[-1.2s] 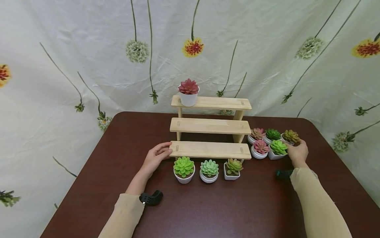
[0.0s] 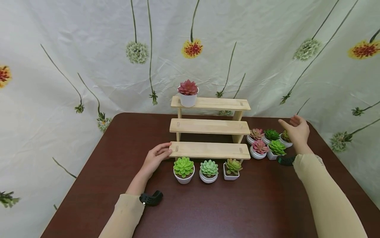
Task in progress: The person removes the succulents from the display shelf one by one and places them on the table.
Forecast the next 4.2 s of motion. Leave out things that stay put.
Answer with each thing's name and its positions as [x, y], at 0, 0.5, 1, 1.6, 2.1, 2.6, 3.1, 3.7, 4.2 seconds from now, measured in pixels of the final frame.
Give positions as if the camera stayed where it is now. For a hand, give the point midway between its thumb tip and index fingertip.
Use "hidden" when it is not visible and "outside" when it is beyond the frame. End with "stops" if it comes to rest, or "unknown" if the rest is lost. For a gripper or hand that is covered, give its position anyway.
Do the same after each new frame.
dark red succulent in a round white pot: [188, 94] [188, 94] [188, 94] [188, 94] [188, 94] [188, 94] [189, 92] [190, 93] [201, 92]
right hand: [280, 116] [262, 106] [243, 98] [219, 94] [200, 95] [186, 94] [183, 93] [184, 95] [193, 94]

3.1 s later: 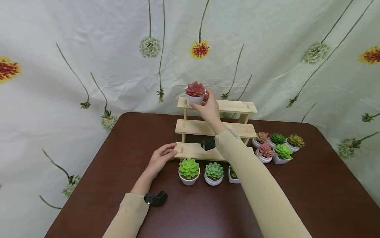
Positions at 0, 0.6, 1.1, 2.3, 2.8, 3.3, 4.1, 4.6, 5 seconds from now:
dark red succulent in a round white pot: [195, 95] [197, 95] [207, 94] [251, 107] [273, 117] [292, 129] [308, 146] [307, 151] [305, 155]
right hand: [190, 95] [190, 97] [200, 97] [244, 109] [265, 119] [284, 131] [300, 147] [298, 154] [296, 156]

